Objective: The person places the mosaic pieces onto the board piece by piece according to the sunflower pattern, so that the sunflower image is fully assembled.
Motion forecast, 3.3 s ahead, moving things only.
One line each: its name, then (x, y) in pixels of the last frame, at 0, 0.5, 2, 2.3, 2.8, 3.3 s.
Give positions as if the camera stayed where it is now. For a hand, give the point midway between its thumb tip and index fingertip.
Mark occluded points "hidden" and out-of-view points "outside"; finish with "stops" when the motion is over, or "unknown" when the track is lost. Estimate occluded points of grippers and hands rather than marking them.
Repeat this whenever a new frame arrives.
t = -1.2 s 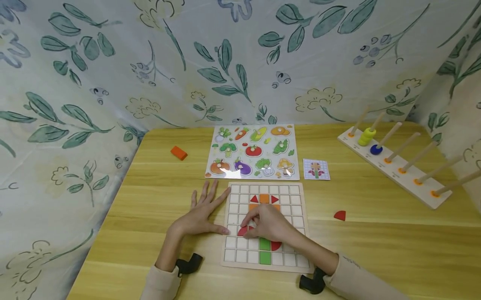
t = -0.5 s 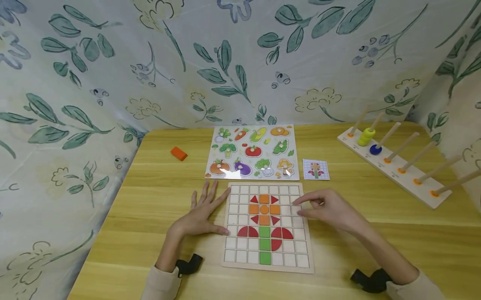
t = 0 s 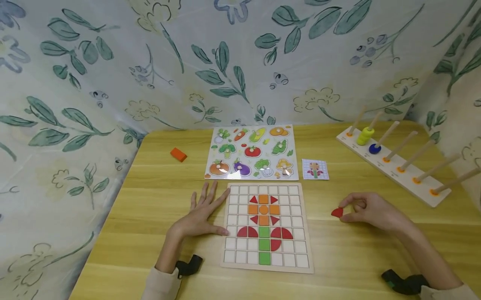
red quarter-circle mosaic piece: (337, 212) (334, 206) (313, 209) (270, 231) (253, 243) (253, 242)
right hand: (344, 214) (341, 205) (319, 213) (276, 234) (257, 248) (255, 246)

